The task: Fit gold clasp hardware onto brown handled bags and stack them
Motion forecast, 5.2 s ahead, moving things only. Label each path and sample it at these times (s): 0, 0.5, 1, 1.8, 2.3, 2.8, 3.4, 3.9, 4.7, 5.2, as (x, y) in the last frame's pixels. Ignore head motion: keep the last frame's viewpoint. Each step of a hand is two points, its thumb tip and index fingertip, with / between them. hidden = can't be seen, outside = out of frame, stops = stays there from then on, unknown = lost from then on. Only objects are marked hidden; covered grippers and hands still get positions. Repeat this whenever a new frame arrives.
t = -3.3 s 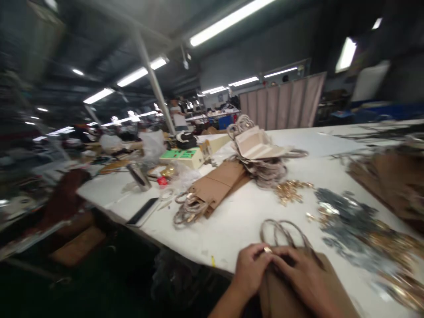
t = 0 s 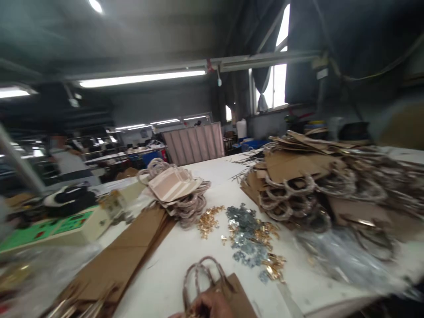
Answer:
gold clasp: hidden hidden (205, 298) (219, 280) (202, 306) (214, 292) (208, 293) (226, 292) (221, 293) (220, 302)

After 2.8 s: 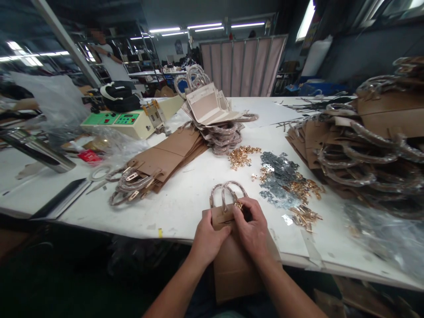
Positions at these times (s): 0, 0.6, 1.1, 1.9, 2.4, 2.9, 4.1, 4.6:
brown handled bag: (233, 252) (238, 251) (242, 246) (238, 241) (235, 246) (232, 252) hidden (230, 255)
gold clasp: (238, 206) (240, 206) (249, 210) (241, 208) (238, 213) (236, 218) hidden hidden
left hand: (230, 226)/(222, 212) (228, 209)/(229, 210) (224, 208)/(231, 205) (222, 207)/(230, 204) unknown
right hand: (237, 207)/(237, 203) (240, 208)/(236, 202) (249, 215)/(244, 208) (243, 212)/(237, 210) unknown

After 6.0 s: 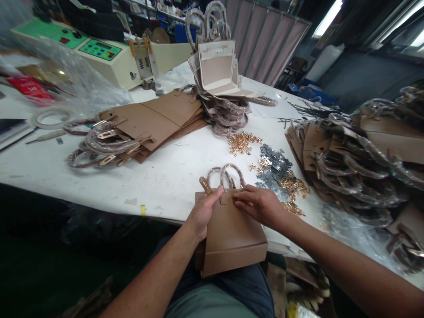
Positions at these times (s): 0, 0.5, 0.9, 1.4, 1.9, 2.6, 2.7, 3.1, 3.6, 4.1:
brown handled bag: (232, 230) (231, 228) (231, 229) (236, 241) (250, 256) (241, 232) (241, 231) (240, 235) (233, 245) (228, 242)
gold clasp: (235, 201) (233, 199) (233, 200) (239, 203) (263, 219) (245, 196) (244, 196) (241, 202) (236, 205) (235, 204)
small gold strap fitting: hidden hidden hidden hidden hidden (295, 209) (294, 209) (296, 206) (259, 207) (220, 207)
left hand: (223, 188)/(233, 191) (223, 189)/(232, 191) (224, 189)/(232, 191) (224, 192)/(231, 193) (242, 211)/(241, 198) (227, 186)/(230, 191) (227, 185)/(229, 190) (225, 192)/(228, 195) (217, 199)/(221, 199) (216, 199)/(219, 202)
right hand: (239, 203)/(235, 201) (237, 202)/(237, 206) (236, 202)/(232, 203) (249, 211)/(248, 196) (254, 265)/(265, 237) (295, 213)/(292, 209) (296, 214)/(292, 210) (301, 208)/(294, 207) (237, 213)/(236, 214) (224, 212)/(223, 216)

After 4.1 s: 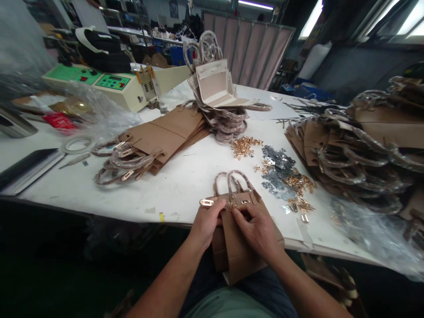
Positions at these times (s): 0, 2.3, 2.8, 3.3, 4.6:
brown handled bag: (242, 237) hidden hidden (237, 244) (259, 233)
gold clasp: (244, 202) hidden hidden (236, 212) (258, 206)
small gold strap fitting: (231, 207) hidden hidden (221, 217) (241, 218)

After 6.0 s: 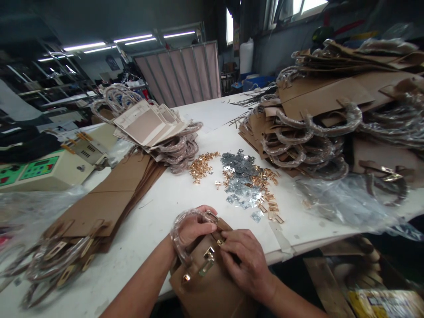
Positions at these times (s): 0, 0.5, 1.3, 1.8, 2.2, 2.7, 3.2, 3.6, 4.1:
brown handled bag: (212, 283) (215, 288) (218, 291) (218, 287) (218, 290) (218, 290) (219, 291) stops
small gold strap fitting: (186, 278) (190, 289) (193, 295) (193, 289) (194, 291) (194, 291) (196, 291) (197, 292) (200, 292)
left hand: (218, 227)/(217, 217) (220, 234)/(223, 223) (217, 245)/(220, 240) (215, 241)/(220, 235) (215, 242)/(220, 236) (215, 243)/(219, 237) (215, 243)/(220, 236) (217, 244)/(221, 238) (218, 244)/(221, 239)
right hand: (227, 251)/(220, 251) (227, 229)/(225, 230) (226, 231)/(218, 231) (228, 233)/(226, 238) (226, 235)/(222, 241) (231, 239)/(222, 240) (233, 237)/(225, 238) (231, 243)/(230, 242) (232, 244)/(229, 243)

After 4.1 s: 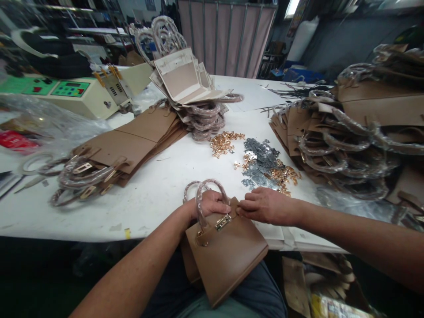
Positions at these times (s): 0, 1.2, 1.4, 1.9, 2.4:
right hand: (245, 217)/(241, 215) (242, 211)/(235, 209) (242, 212)/(236, 210) (240, 213)/(235, 212) (239, 214)/(234, 215)

